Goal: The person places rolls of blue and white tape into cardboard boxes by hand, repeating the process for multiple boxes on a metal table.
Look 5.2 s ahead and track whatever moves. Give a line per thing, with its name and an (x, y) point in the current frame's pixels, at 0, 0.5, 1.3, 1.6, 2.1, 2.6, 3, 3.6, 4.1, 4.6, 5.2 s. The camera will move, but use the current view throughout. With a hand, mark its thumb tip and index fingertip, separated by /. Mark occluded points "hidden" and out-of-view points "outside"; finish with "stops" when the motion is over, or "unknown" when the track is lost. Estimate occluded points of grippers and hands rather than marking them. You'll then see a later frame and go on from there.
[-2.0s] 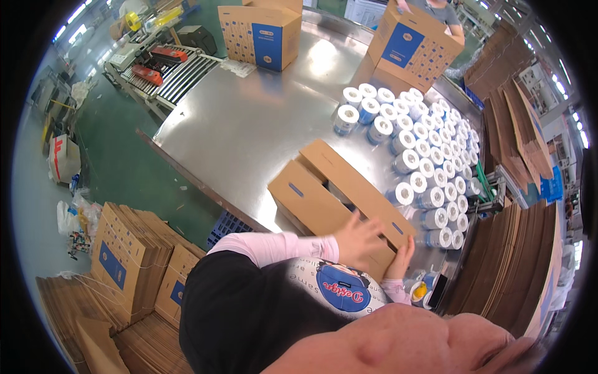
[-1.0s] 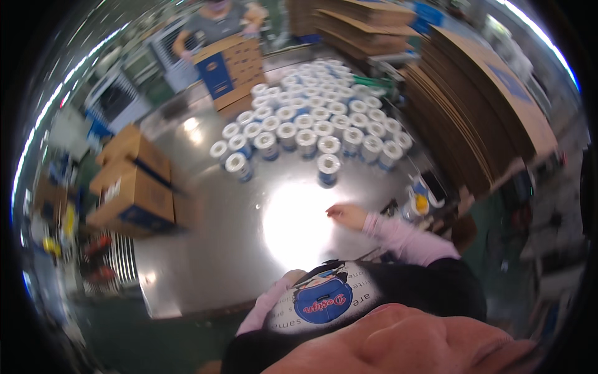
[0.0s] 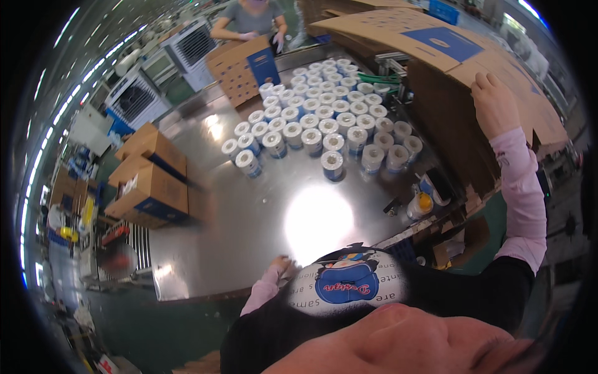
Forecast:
brown cardboard box with blue label: (444, 61) (265, 203) (272, 210) (289, 201) (293, 205) (332, 194) (297, 196) (293, 207) (321, 219) (313, 214) (333, 217)
left hand: (293, 260)/(288, 256) (176, 181)/(168, 184) (205, 233)/(206, 193) (259, 218)/(236, 197) (243, 191)/(240, 190) (271, 218)/(266, 210) (214, 237)/(225, 222) (259, 191)/(246, 170) (254, 234)/(256, 230) (245, 189)/(247, 200) (311, 195)/(308, 181)
right hand: (477, 92)/(478, 90) (362, 183)/(353, 171) (350, 135)/(346, 139) (329, 162)/(334, 162) (323, 143)/(317, 122) (401, 144)/(398, 135) (397, 172)/(385, 177) (361, 158)/(354, 137) (378, 198)/(373, 190) (344, 150)/(353, 144) (333, 191)/(331, 188)

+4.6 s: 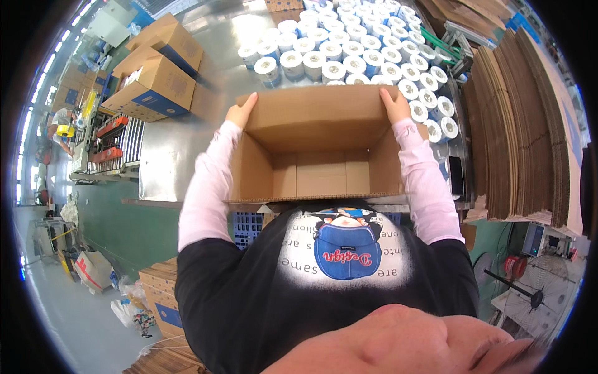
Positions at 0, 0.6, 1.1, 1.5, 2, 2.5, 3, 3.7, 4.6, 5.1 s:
brown cardboard box with blue label: (320, 150) (341, 159) (338, 146) (338, 146) (338, 146) (326, 149) (322, 159) (322, 159) (322, 159) (314, 162)
pair of blue and white rolls: hidden (323, 107) (331, 107) (328, 69) (325, 154) (328, 165) stops
pair of blue and white rolls: hidden (399, 118) (405, 126) (403, 129) (372, 148) (356, 159) stops
pair of blue and white rolls: hidden hidden hidden hidden hidden (376, 90) (356, 107) (331, 49) (272, 170) (269, 176)
pair of blue and white rolls: hidden hidden (439, 133) (439, 133) (439, 133) (439, 133) (437, 136) (430, 133) (304, 167) (297, 171)
left hand: (253, 99)/(252, 112) (323, 124)/(324, 109) (335, 113)/(331, 106) (316, 63)/(321, 59) (322, 168)/(325, 156) (352, 135)/(360, 123) (364, 115)/(360, 104) (320, 53)/(321, 50) (270, 177)/(275, 170) (314, 115)/(315, 112)
right hand: (377, 93)/(388, 91) (350, 131)/(348, 126) (398, 130)/(403, 122) (407, 126)/(409, 124) (381, 153)/(373, 146) (395, 140)/(394, 121) (437, 144)/(437, 130) (435, 137)/(436, 134) (309, 171)/(301, 167) (361, 118)/(359, 110)

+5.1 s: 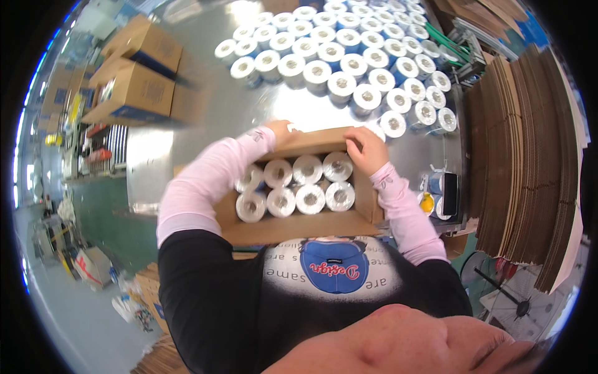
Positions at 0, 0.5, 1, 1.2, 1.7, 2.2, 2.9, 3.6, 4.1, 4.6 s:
brown cardboard box with blue label: (297, 185) (299, 181) (299, 181) (299, 181) (299, 181) (298, 191) (302, 169) stops
pair of blue and white rolls: (353, 92) (353, 97) (329, 60) (245, 145) (241, 194) (240, 192) (240, 192) (240, 192) (240, 192) hidden
pair of blue and white rolls: (395, 112) (397, 117) (398, 114) (422, 70) (268, 194) (282, 193) (282, 193) (282, 193) (282, 193) hidden
pair of blue and white rolls: hidden hidden hidden hidden hidden (326, 76) (330, 80) (321, 170) (311, 181) (312, 173)
pair of blue and white rolls: hidden hidden hidden hidden hidden hidden (377, 107) (420, 106) (347, 177) (348, 167)
left hand: (298, 131)/(300, 126) (362, 109)/(352, 97) (306, 69)/(312, 63) (233, 138)/(244, 117) (245, 203)/(250, 194) (305, 131)/(305, 124) (341, 87)/(324, 78) (316, 171)/(326, 153) (300, 213)/(312, 195) (362, 79)/(358, 67)
right hand: (351, 144)/(350, 133) (397, 127)/(389, 114) (413, 114)/(415, 104) (441, 83)/(434, 69) (272, 205)/(257, 188) (365, 176)/(370, 155) (370, 109)/(369, 104) (442, 118)/(428, 100) (345, 184)/(336, 172) (398, 121)/(410, 119)

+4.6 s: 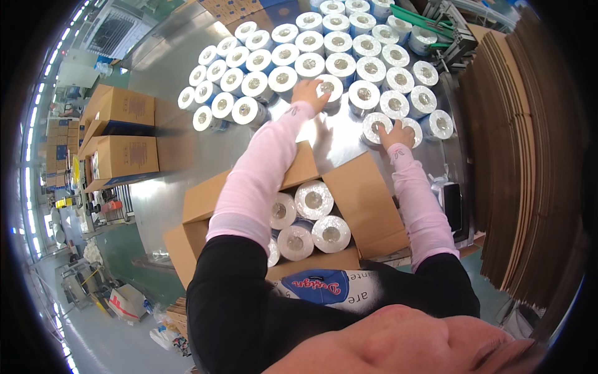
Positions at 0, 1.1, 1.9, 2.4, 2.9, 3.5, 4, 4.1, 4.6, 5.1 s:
brown cardboard box with blue label: (290, 220) (290, 220) (290, 220) (290, 220) (290, 220) (290, 220) (290, 220) (290, 220) (272, 230) (275, 229)
pair of blue and white rolls: (316, 92) (311, 96) (221, 237) (218, 241) (215, 245) (215, 245) (215, 245) (215, 245) (215, 245) hidden
pair of blue and white rolls: (392, 130) (387, 145) (245, 239) stops
pair of blue and white rolls: hidden hidden hidden (229, 113) (236, 117) (221, 147) (256, 290) (256, 306) stops
pair of blue and white rolls: hidden hidden hidden (364, 120) (362, 104) (409, 102) (322, 220) (333, 243) (331, 234) hidden
left hand: (327, 96)/(321, 82) (299, 102)/(296, 94) (219, 258)/(223, 242) (244, 118)/(238, 103) (254, 119)/(240, 111) (226, 131)/(233, 115) (264, 256)/(269, 231) (227, 246)/(220, 222) (209, 278)/(198, 251) (236, 237)/(207, 218)
right hand: (381, 130)/(396, 124) (398, 146)/(397, 143) (249, 254)/(229, 241) (355, 148)/(357, 126) (358, 117)/(355, 102) (408, 122)/(404, 105) (328, 238)/(320, 228) (335, 256)/(327, 243) (340, 200)/(347, 201) (319, 189)/(315, 177)

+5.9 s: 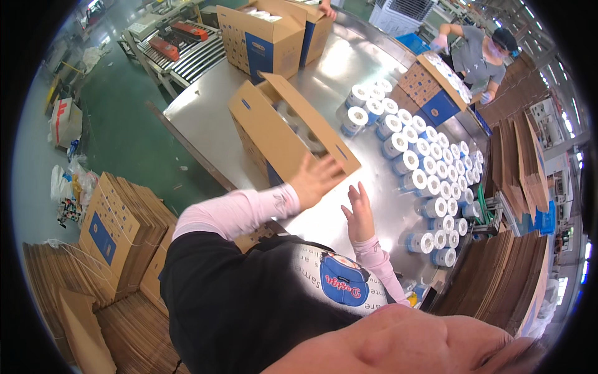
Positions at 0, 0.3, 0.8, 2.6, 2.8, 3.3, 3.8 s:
brown cardboard box with blue label: (290, 136) (250, 81) (233, 62) stops
brown cardboard box with blue label: hidden hidden (531, 306) (396, 239) (400, 245) (415, 224) (428, 232)
left hand: (325, 192)/(346, 175) (260, 91)/(250, 73) (298, 231)/(294, 226) (313, 97)/(282, 79) (309, 106)/(282, 81) (336, 164)/(368, 135) (387, 186)/(359, 176)
right hand: (355, 203)/(358, 185) (325, 218)/(324, 204) (467, 261)/(475, 253) (431, 254)/(414, 216) (432, 251)/(423, 221) (444, 232)/(441, 229) (457, 204)/(461, 192)

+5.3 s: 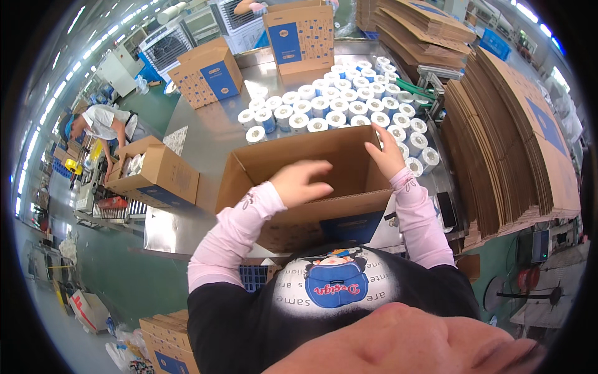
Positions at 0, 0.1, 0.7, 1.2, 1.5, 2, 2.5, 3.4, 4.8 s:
brown cardboard box with blue label: (308, 187) (314, 190) (312, 205) (324, 202) (323, 219) (336, 198) stops
pair of blue and white rolls: hidden hidden hidden hidden (352, 141) (354, 138) (356, 140) (340, 208) (340, 200)
pair of blue and white rolls: hidden hidden hidden hidden (394, 167) (394, 167) (392, 177) (363, 201) (363, 194)
pair of blue and white rolls: hidden hidden hidden hidden hidden hidden hidden (421, 162) (414, 142)
left hand: (318, 187)/(318, 165) (255, 171)/(241, 151) (250, 199)/(253, 193) (266, 156)/(268, 171) (273, 201)/(269, 197) (354, 159)/(348, 148) (346, 150)/(340, 148) (341, 223)/(342, 215) (295, 128)/(296, 123)
right hand: (370, 147)/(371, 128) (387, 167)/(387, 142) (383, 189)/(383, 178) (370, 151)/(379, 154) (346, 187)/(348, 182) (395, 166)/(394, 157) (386, 184)/(388, 176) (362, 214)/(359, 212) (424, 136)/(419, 134)

